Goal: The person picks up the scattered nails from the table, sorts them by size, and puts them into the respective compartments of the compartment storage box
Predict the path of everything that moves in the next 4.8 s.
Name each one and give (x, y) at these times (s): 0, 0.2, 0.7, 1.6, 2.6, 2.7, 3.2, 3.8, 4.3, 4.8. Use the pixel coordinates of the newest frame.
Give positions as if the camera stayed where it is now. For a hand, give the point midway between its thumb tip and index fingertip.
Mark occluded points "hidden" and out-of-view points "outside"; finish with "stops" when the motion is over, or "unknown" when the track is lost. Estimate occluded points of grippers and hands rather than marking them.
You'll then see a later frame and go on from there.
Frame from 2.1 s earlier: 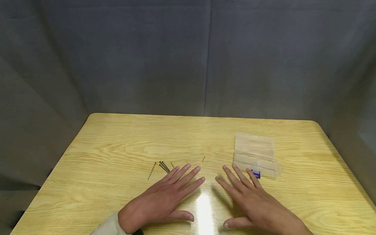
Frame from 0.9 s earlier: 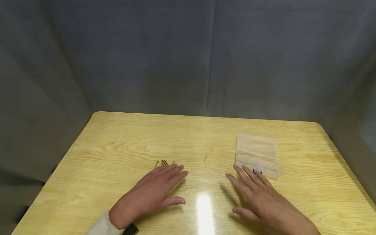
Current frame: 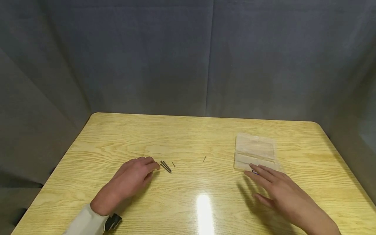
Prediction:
long metal nail: hidden hidden (153, 171) (153, 172) (156, 175) (156, 175) (158, 174) (159, 174) (166, 173) (184, 171)
left hand: (158, 167) (157, 166) (157, 166) (157, 167) (154, 170) (154, 170) (153, 170) (154, 170) (159, 170) (175, 165)
right hand: (243, 179) (252, 174) (273, 162) (276, 160) (269, 161) stops

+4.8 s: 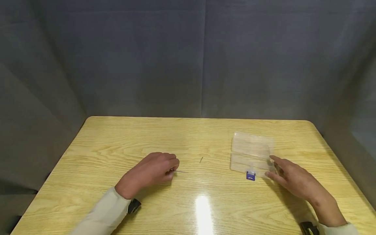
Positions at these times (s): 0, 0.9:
long metal nail: (181, 172) (221, 161)
left hand: (172, 167) (208, 158)

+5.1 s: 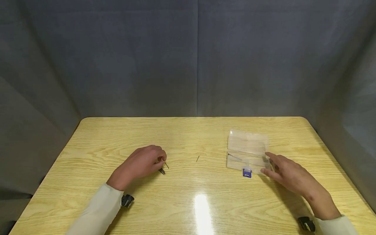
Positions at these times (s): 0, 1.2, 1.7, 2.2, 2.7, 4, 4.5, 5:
long metal nail: (162, 170) (160, 169) (160, 169) (161, 169) (165, 166) (192, 156) (205, 154) (216, 154)
left hand: (165, 161) (159, 165) (158, 165) (158, 165) (161, 161) (186, 155) (198, 153) (207, 153)

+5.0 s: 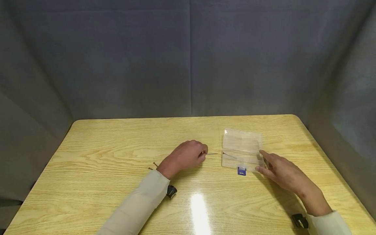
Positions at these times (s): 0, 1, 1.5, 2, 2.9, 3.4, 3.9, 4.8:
long metal nail: (211, 153) (217, 153) (216, 153) (219, 154) (234, 152) stops
left hand: (203, 153) (209, 152) (208, 152) (211, 152) (227, 147) (230, 146) (227, 147) (213, 153)

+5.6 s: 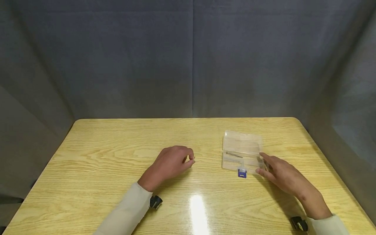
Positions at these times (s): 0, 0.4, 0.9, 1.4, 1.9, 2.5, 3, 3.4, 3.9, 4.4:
long metal nail: (159, 167) (159, 167) (159, 167) (159, 167) (157, 169) (158, 170) (159, 169) (163, 168) (179, 165) (192, 163)
left hand: (193, 159) (176, 157) (161, 158) (159, 161) (156, 166) (156, 167) (157, 165) (160, 165) (173, 160) (185, 158)

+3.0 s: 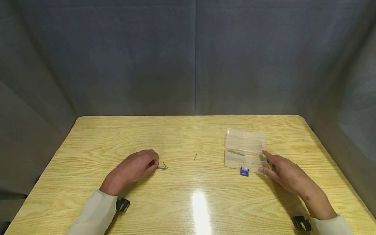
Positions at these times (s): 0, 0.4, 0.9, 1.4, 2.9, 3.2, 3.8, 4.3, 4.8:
long metal nail: (161, 167) (165, 166) (181, 163) (194, 161) (239, 159) (247, 161) (254, 162) (261, 161) (254, 164)
left hand: (159, 163) (162, 163) (174, 158) (186, 156) (228, 156) (236, 157) (242, 157) (249, 158) (249, 157)

